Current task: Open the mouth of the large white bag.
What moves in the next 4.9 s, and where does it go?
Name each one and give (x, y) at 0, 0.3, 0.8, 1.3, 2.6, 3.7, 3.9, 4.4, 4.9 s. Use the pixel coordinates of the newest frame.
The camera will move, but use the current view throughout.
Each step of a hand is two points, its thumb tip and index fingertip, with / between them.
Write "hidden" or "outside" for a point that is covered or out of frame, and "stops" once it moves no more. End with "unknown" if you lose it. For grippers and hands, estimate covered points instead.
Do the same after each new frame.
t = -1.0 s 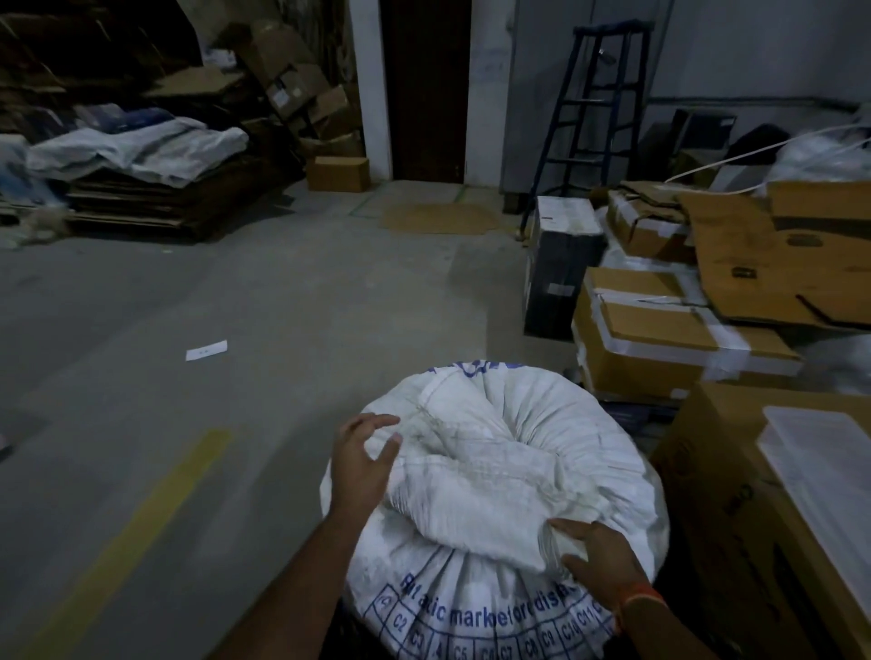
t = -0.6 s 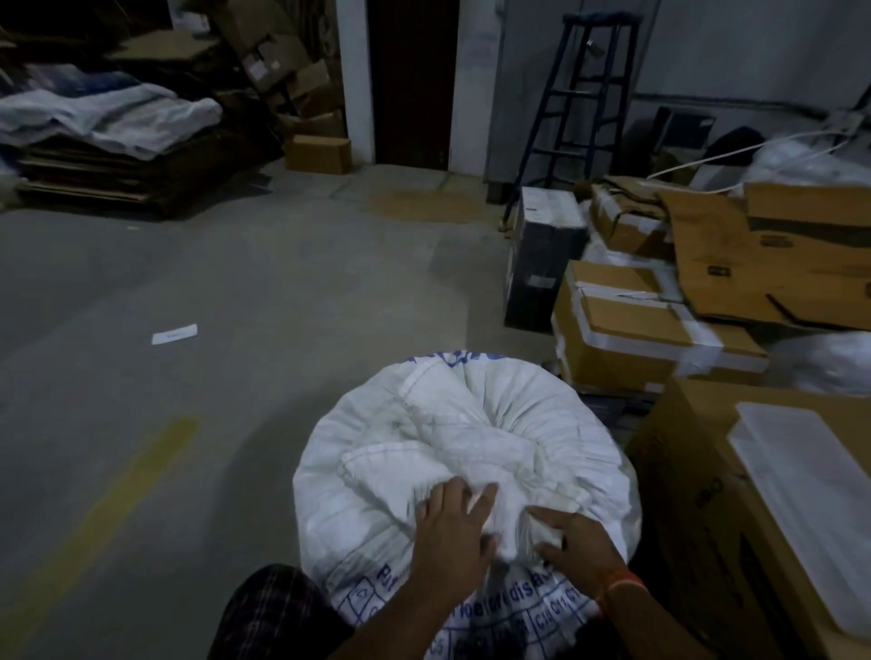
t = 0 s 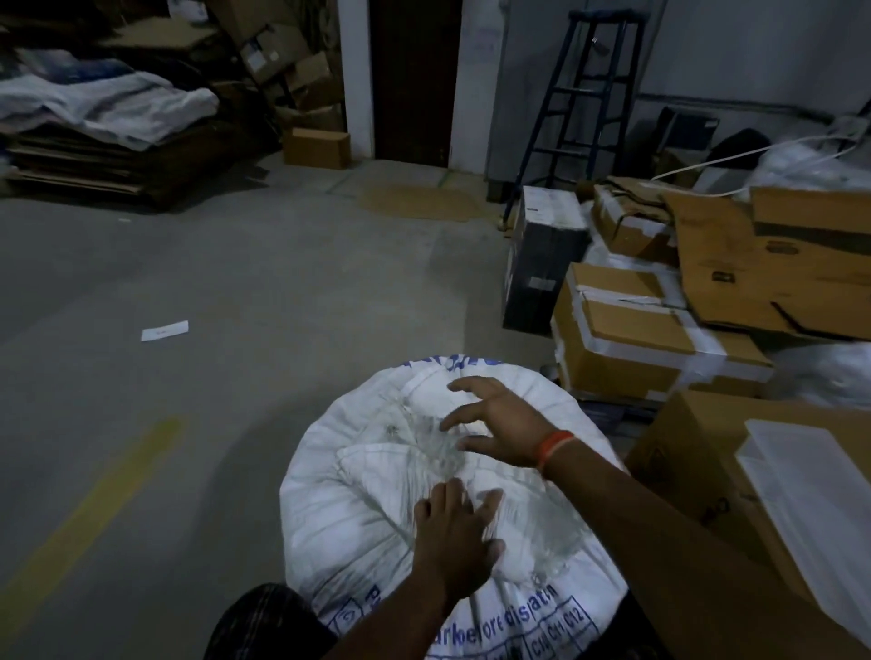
large white woven sack: (456, 501) (454, 498) (466, 516) (465, 547) (469, 533) (465, 514) (467, 511) (470, 492) (477, 478)
left hand: (502, 546)/(496, 492) (498, 544)/(495, 489) (342, 405)/(337, 392) (446, 507)/(425, 479) (385, 637)/(372, 575) (414, 439)/(418, 427) (365, 394)/(376, 396) (370, 375)/(381, 367) (422, 385)/(426, 386)
right hand: (459, 443)/(444, 426) (469, 428)/(457, 410) (522, 465)/(513, 449) (520, 522)/(509, 503) (595, 519)/(588, 492) (575, 547)/(570, 529) (618, 520)/(602, 506) (621, 434)/(615, 435) (569, 392)/(559, 384)

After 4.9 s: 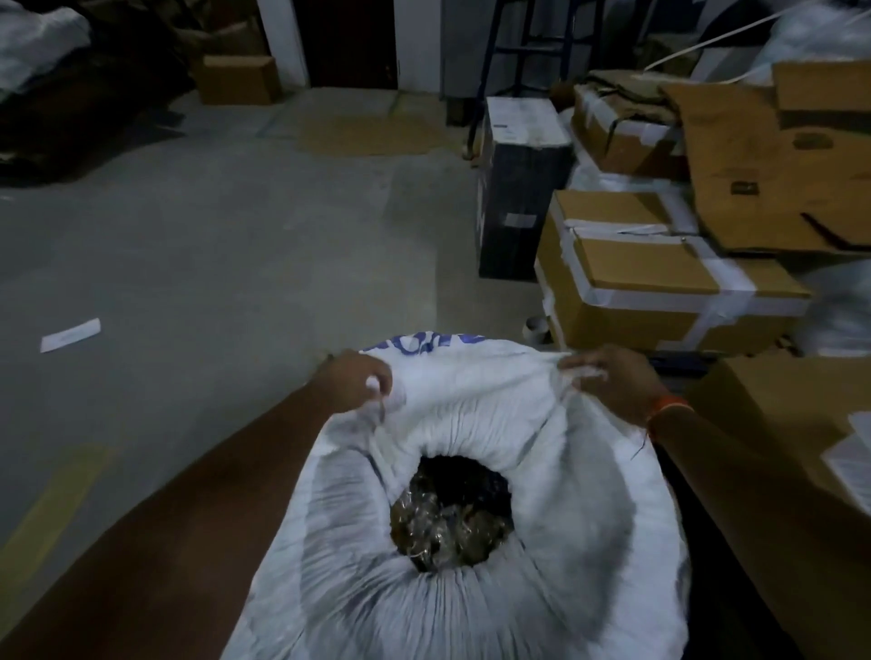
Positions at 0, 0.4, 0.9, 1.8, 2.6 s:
large white woven sack: (463, 517) (453, 525) (441, 619) outside (456, 537)
left hand: (376, 392)/(383, 392) (359, 386)/(374, 377) outside/(363, 639) outside (313, 433)/(322, 409)
right hand: (576, 382)/(561, 371) (563, 389)/(555, 372) outside (605, 653)/(588, 633) (597, 435)/(581, 431)

